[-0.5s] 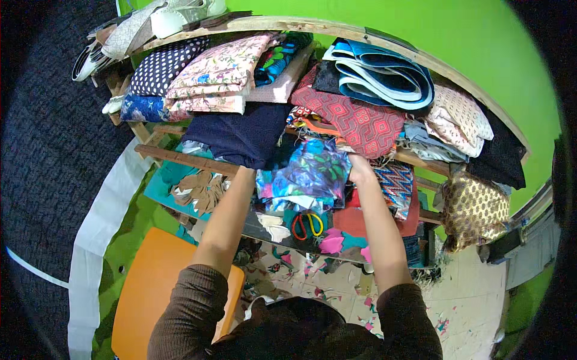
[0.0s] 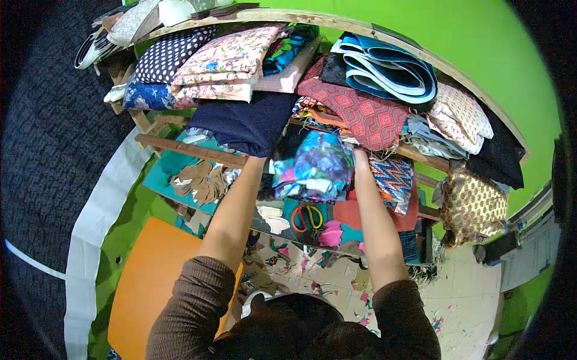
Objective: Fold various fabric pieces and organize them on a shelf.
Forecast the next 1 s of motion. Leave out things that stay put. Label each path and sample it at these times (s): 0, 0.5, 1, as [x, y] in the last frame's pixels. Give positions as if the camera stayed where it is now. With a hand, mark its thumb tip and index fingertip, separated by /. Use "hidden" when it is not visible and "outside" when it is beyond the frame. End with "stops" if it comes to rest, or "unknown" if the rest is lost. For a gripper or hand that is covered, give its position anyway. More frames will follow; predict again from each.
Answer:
left hand: [284, 149]/[275, 138] [307, 163]/[307, 145] [305, 177]/[309, 158]
right hand: [345, 140]/[337, 139] [321, 157]/[328, 140] [317, 172]/[321, 155]

